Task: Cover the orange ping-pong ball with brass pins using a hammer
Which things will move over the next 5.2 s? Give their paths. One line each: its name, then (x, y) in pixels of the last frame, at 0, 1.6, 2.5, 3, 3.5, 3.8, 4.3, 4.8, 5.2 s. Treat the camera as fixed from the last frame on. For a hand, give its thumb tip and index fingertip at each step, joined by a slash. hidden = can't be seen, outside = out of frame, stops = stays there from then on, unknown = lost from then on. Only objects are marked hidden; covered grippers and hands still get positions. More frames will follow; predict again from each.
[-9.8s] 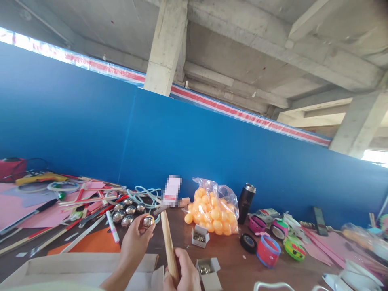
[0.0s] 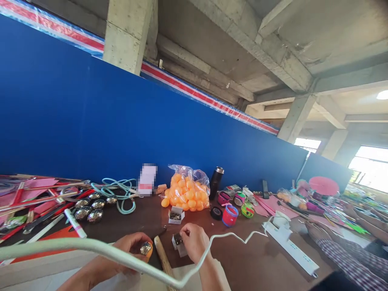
pin-covered orange ping-pong ball: (145, 250) hidden (153, 236) (153, 235) (154, 236) stops
small brass pin: hidden (166, 226) (157, 236) (157, 238) (158, 236) (159, 236) (159, 237) stops
right hand: (185, 231)/(181, 235) (170, 228)/(171, 230) (159, 234)/(160, 240) (160, 234)/(160, 239) (161, 233)/(161, 238) (162, 233)/(163, 238) (161, 234)/(163, 239) (161, 236)/(163, 240) (161, 239)/(164, 242)

